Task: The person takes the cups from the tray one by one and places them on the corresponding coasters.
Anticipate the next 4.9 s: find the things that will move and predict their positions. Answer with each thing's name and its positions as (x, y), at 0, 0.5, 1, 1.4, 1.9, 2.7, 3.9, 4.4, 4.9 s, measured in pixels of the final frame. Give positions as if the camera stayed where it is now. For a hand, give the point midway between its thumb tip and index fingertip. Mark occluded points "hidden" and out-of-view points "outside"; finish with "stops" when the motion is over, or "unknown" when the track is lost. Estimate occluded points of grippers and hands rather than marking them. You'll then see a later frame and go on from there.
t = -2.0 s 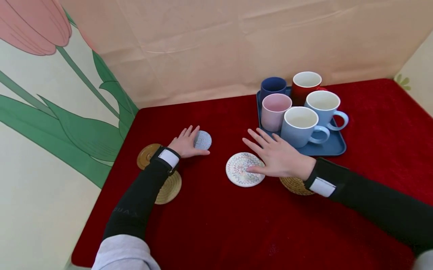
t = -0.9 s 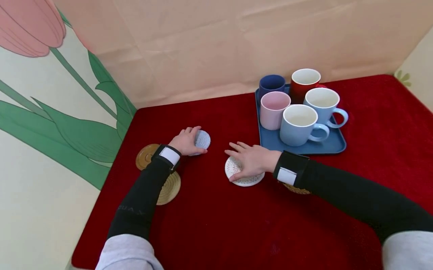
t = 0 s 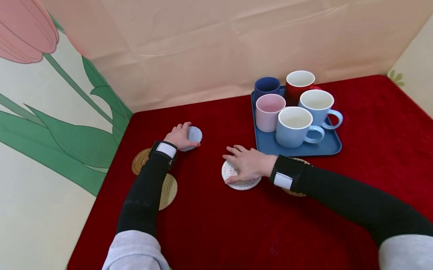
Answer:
light blue round coaster: (190, 138) (183, 132) (179, 131) stops
left hand: (206, 133) (198, 127) (194, 125) (193, 123) (193, 124) (192, 127) (256, 171) (260, 173) (260, 174)

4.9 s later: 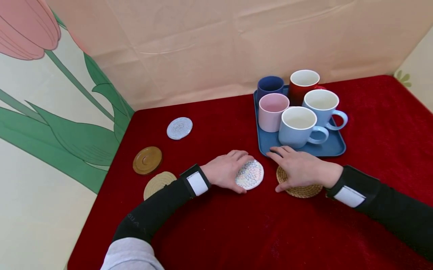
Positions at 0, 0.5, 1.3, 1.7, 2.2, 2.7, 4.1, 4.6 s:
white speckled coaster: (245, 173) (244, 173) (233, 163) (227, 156) (225, 148) (220, 137) (221, 127) (221, 127)
left hand: (262, 174) (260, 173) (249, 164) (243, 156) (240, 148) (236, 137) (236, 124) (236, 124)

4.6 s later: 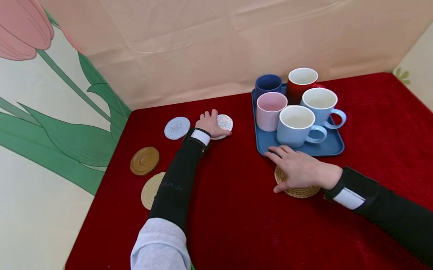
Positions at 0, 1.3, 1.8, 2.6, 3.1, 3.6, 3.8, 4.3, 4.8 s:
brown wooden coaster: (145, 160) (145, 160) (145, 160) (145, 160) (145, 160) (145, 159) (146, 160) (151, 159) (155, 159)
left hand: (234, 123) (236, 115) (236, 115) (196, 139) (160, 157) (161, 157) (162, 158) (167, 158) (171, 158)

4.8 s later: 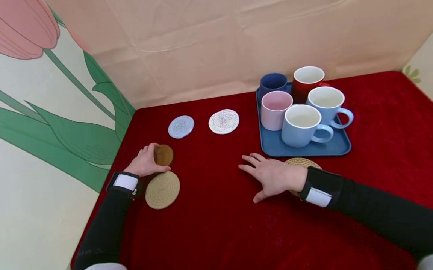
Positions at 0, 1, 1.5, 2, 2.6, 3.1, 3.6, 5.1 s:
brown wooden coaster: (159, 157) (168, 157) (171, 158) stops
left hand: (175, 157) (183, 157) (187, 158) (188, 158) (189, 158) (189, 158) (184, 158) (180, 190)

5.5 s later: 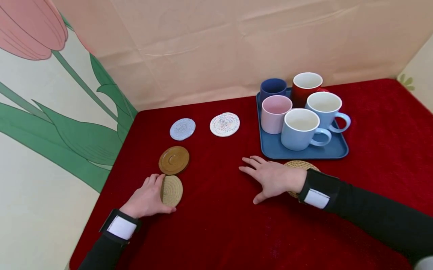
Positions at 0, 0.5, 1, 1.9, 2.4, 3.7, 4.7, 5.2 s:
beige rope coaster: (165, 194) (166, 195) (174, 195) (198, 186) (207, 181) (209, 181) (212, 179) (220, 169)
left hand: (181, 191) (181, 192) (190, 193) (213, 185) (223, 180) (206, 192) stops

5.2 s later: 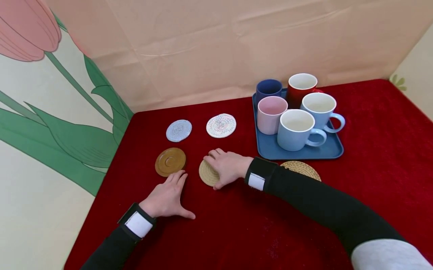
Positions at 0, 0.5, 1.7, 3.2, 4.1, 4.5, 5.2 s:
beige rope coaster: (216, 170) (220, 165) (224, 158) stops
right hand: (219, 172) (222, 166) (226, 159) (241, 157) (299, 183) (302, 184) (298, 186)

